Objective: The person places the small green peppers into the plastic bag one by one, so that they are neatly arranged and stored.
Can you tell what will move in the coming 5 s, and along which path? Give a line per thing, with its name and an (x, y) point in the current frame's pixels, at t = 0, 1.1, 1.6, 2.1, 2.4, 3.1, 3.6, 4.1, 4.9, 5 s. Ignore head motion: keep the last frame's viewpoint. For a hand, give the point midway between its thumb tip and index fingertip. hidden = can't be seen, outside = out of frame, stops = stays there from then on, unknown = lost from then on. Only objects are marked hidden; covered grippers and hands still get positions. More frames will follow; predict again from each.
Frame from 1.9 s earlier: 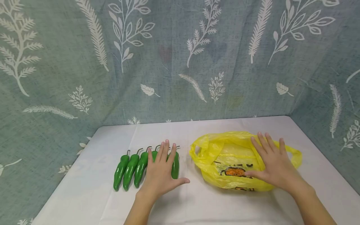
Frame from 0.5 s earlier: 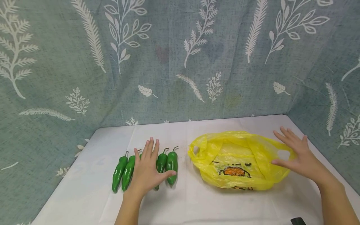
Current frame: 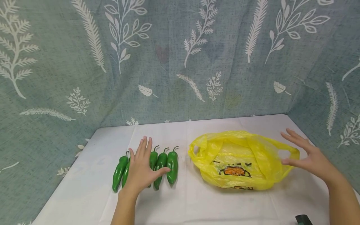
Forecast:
small green pepper: (119, 173) (119, 173) (119, 173) (119, 173) (119, 173) (119, 170) (117, 169) (116, 167) (116, 160) (118, 160)
left hand: (154, 153) (132, 153) (123, 155) (113, 157) (111, 160) (110, 164) (112, 166) (111, 164) (111, 158) (113, 157)
right hand: (275, 147) (275, 151) (273, 152) (273, 155) (272, 159) stops

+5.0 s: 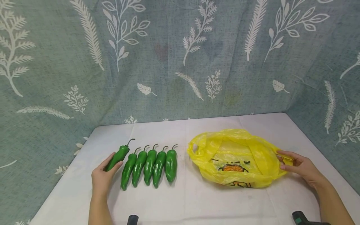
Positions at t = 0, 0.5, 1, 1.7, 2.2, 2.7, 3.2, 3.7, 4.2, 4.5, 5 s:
small green pepper: (117, 159) (131, 158) (144, 153) (165, 147) (177, 141) (192, 135) (212, 127) (223, 132) (227, 137) (226, 140) (227, 141)
left hand: (112, 156) (126, 156) (140, 152) (160, 146) (172, 140) (187, 135) (206, 127) (217, 132) (219, 136) (217, 138) (217, 138)

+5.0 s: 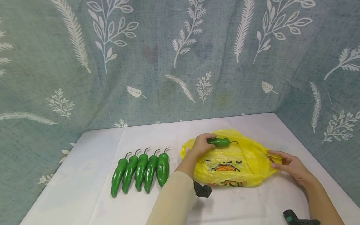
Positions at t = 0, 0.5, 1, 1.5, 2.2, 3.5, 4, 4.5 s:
left hand: (209, 140) (212, 139) (211, 136) (205, 140) (195, 146) (160, 154) (141, 158) (122, 159)

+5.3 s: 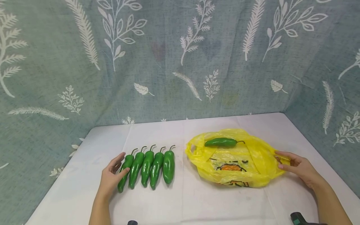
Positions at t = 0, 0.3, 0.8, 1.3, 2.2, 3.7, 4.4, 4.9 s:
small green pepper: (125, 171) (125, 170) (123, 167) (122, 165) (118, 162) (145, 150) (162, 142) (176, 138)
left hand: (121, 160) (121, 162) (120, 163) (118, 163) (114, 159) (141, 148) (159, 140) (172, 137)

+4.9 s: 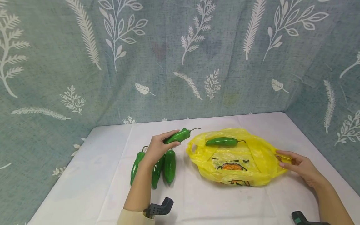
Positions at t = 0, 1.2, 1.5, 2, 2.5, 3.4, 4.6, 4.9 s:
small green pepper: (177, 137) (213, 138) (220, 142) (226, 149) (226, 149) (225, 148) stops
left hand: (173, 136) (208, 139) (215, 143) (220, 149) (222, 148) (219, 147) (209, 147) (200, 150)

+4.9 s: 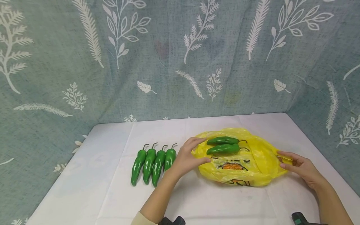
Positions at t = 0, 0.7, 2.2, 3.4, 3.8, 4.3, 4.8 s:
small green pepper: (138, 166) (138, 166) (138, 166) (136, 161) (136, 160) (134, 158) (133, 156)
left hand: (202, 149) (179, 154) (138, 148) (132, 158) (131, 158) (128, 157) (130, 154)

